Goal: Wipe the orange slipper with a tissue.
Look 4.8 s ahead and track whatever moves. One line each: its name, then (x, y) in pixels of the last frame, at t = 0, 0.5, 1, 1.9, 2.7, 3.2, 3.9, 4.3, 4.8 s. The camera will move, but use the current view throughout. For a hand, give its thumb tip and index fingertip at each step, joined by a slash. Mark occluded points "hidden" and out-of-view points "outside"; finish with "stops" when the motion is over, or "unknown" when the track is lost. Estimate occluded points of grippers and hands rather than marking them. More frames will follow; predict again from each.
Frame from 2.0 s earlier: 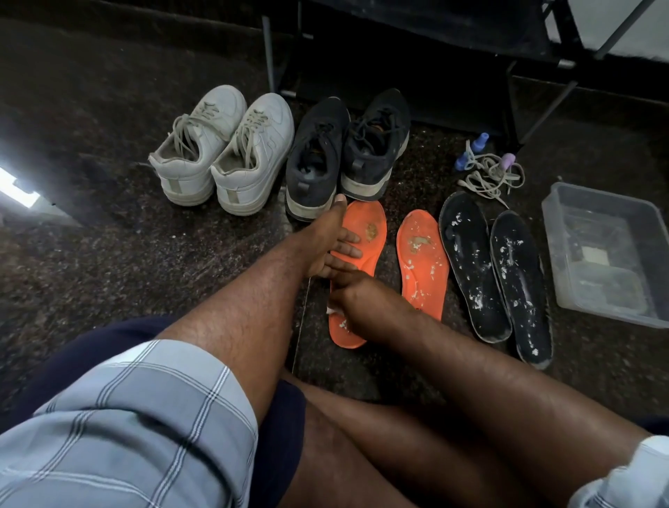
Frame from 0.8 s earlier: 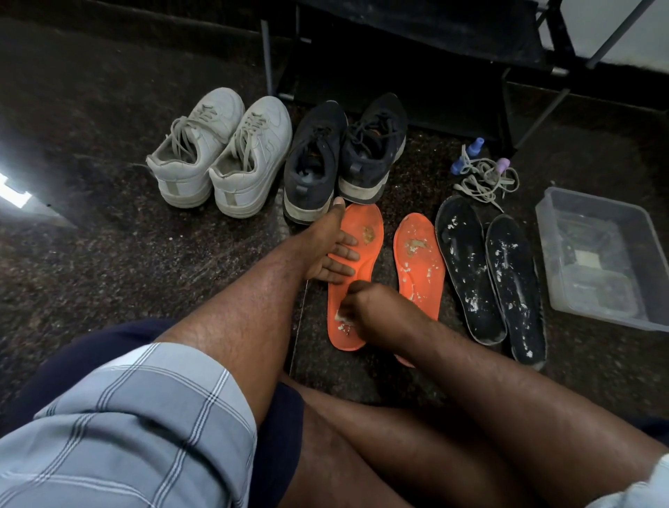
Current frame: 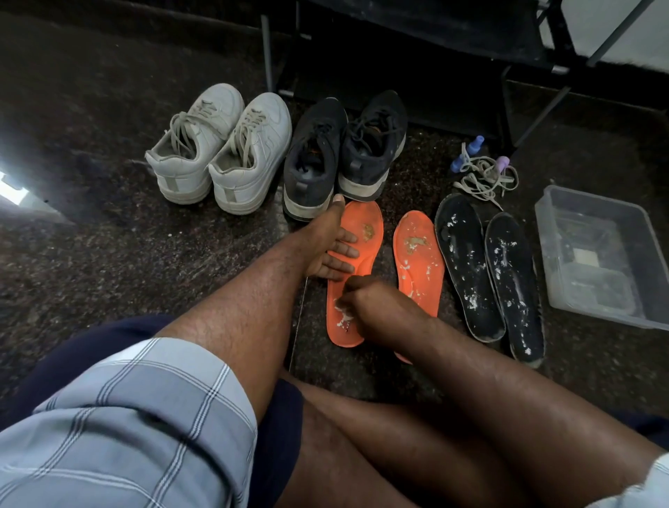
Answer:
small white tissue: (343, 311) (334, 326) hidden hidden hidden hidden (342, 319) (348, 305) (354, 300)
right hand: (354, 313)/(342, 311) (350, 332)/(344, 334) (350, 326)/(340, 326) (357, 323)/(351, 325) (345, 346)/(339, 348) (355, 343)/(344, 341) (352, 321)/(343, 320) (356, 307)/(353, 311) (356, 342)/(347, 340)

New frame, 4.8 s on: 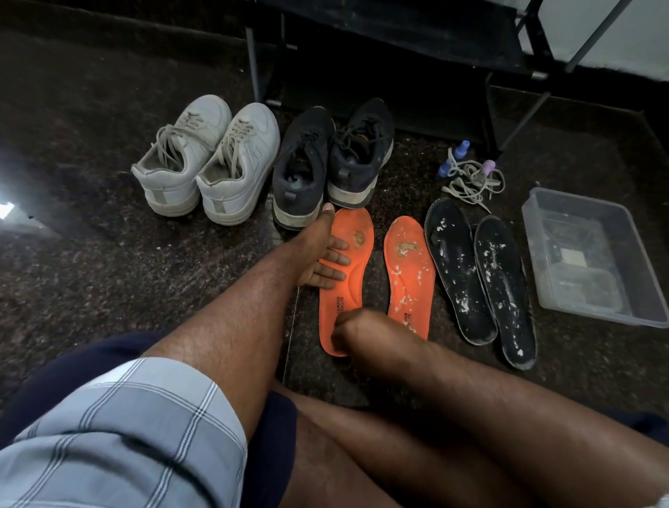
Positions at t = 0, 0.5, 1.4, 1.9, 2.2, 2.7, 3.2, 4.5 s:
small white tissue: (345, 307) (350, 303) hidden hidden (319, 323) (335, 305) (348, 313) hidden
right hand: (349, 350)/(340, 348) (357, 305)/(345, 301) (350, 292)/(341, 287) (332, 325)/(321, 321) (327, 324)/(320, 322) (338, 305)/(332, 300) (350, 315)/(346, 311) (335, 350)/(327, 351)

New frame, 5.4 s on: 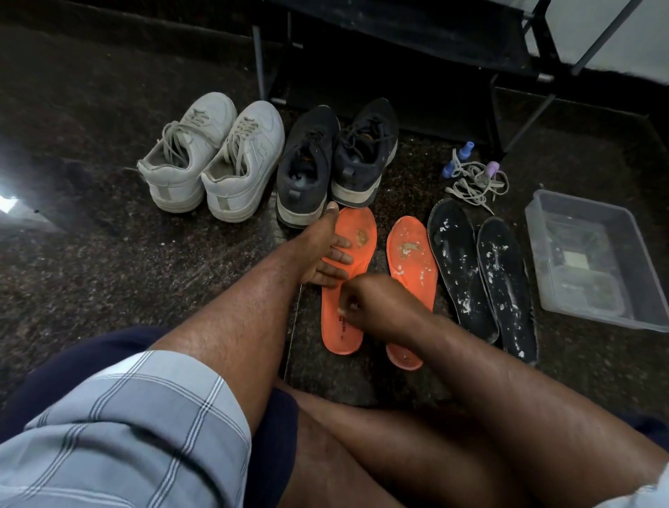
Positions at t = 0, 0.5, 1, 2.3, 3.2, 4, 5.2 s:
small white tissue: (342, 312) (351, 294) (345, 297) hidden (346, 233) hidden hidden
left hand: (336, 204)/(352, 249) (335, 204)/(353, 249) (334, 204)/(352, 250) (331, 201)/(342, 239) (330, 198)/(339, 232) (326, 197)/(338, 230) (331, 200)/(346, 237)
right hand: (347, 312)/(344, 313) (355, 292)/(349, 292) (351, 300)/(340, 299) (360, 272)/(347, 269) (352, 235)/(344, 234) (346, 237)/(342, 240) (335, 300)/(334, 299)

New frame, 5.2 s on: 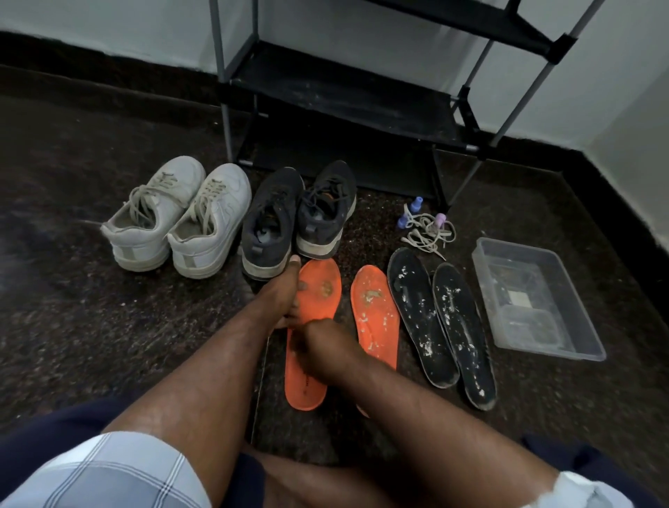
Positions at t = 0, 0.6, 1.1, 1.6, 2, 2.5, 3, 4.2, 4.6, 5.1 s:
small white tissue: hidden (356, 347) (406, 331) (408, 330) (403, 347) (392, 348) (398, 344) (340, 286) (344, 283) (336, 288)
orange insole: (310, 331) (310, 332) (317, 334) (290, 341) (284, 340) stops
orange insole with white flecks: (377, 335) (377, 335) (377, 335) (377, 335) (376, 342) (368, 344) (345, 352) stops
left hand: (295, 255)/(311, 288) (305, 260)/(304, 292) (335, 336)/(337, 304) (305, 342)/(308, 317) (368, 346)/(354, 355) (352, 352)/(358, 352) (310, 339)/(319, 342) (315, 284)/(327, 300) (310, 275)/(328, 298) (309, 269)/(328, 299)
right hand: (302, 352)/(300, 351) (356, 346)/(354, 342) (405, 330)/(405, 324) (408, 331)/(404, 322) (403, 346)/(399, 337) (398, 347)/(389, 339) (402, 342)/(396, 336) (346, 295)/(340, 288) (342, 283)/(339, 278) (341, 299)/(336, 295)

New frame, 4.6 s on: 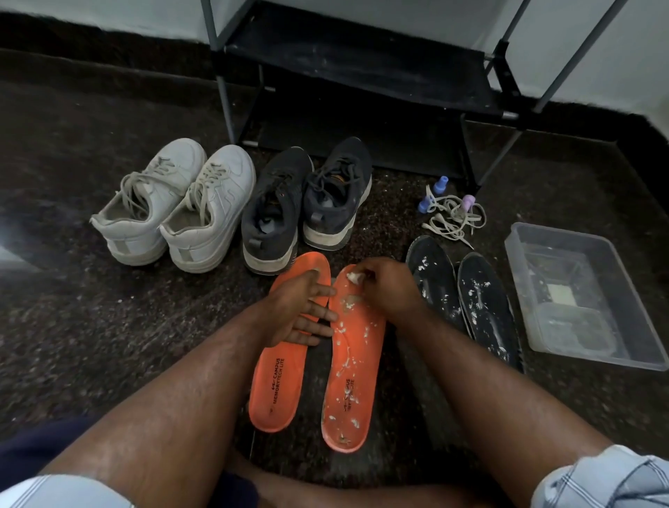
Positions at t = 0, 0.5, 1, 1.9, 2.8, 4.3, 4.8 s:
small white tissue: (355, 278) (347, 283) (353, 278) (342, 274) (365, 299) (348, 303) (346, 313)
right hand: (354, 277)/(351, 272) (353, 295)/(347, 291) (353, 290)/(355, 284) (349, 288)/(345, 284) (370, 302)/(363, 302) (352, 304)/(345, 303) (351, 312)/(341, 312)

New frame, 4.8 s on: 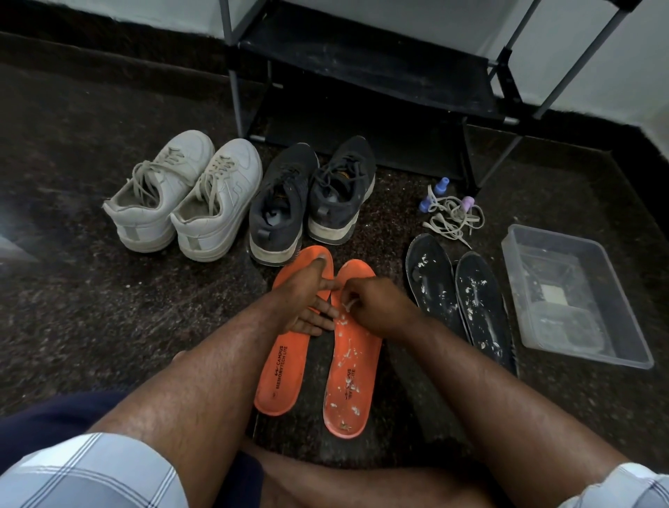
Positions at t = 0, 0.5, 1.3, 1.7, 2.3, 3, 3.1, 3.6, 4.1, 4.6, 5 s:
small white tissue: (348, 305) (352, 301) (351, 295) (387, 291) (380, 303) (365, 306) (369, 298) (370, 304) (355, 314) (339, 325) (340, 332)
left hand: (324, 255)/(340, 286) (324, 255)/(339, 286) (324, 256)/(340, 287) (329, 255)/(342, 287) (332, 256)/(341, 287) (335, 259)/(341, 285) (337, 261)/(341, 285) (342, 264)/(339, 285) (342, 265)/(338, 300) (336, 263)/(339, 286) (335, 261)/(338, 284)
right hand: (353, 304)/(343, 303) (354, 299)/(346, 297) (354, 295)/(347, 291) (387, 292)/(385, 281) (380, 302)/(374, 297) (366, 304)/(361, 300) (370, 297)/(366, 293) (369, 300)/(366, 295) (340, 313)/(335, 315) (341, 319)/(336, 322) (342, 329)/(339, 326)

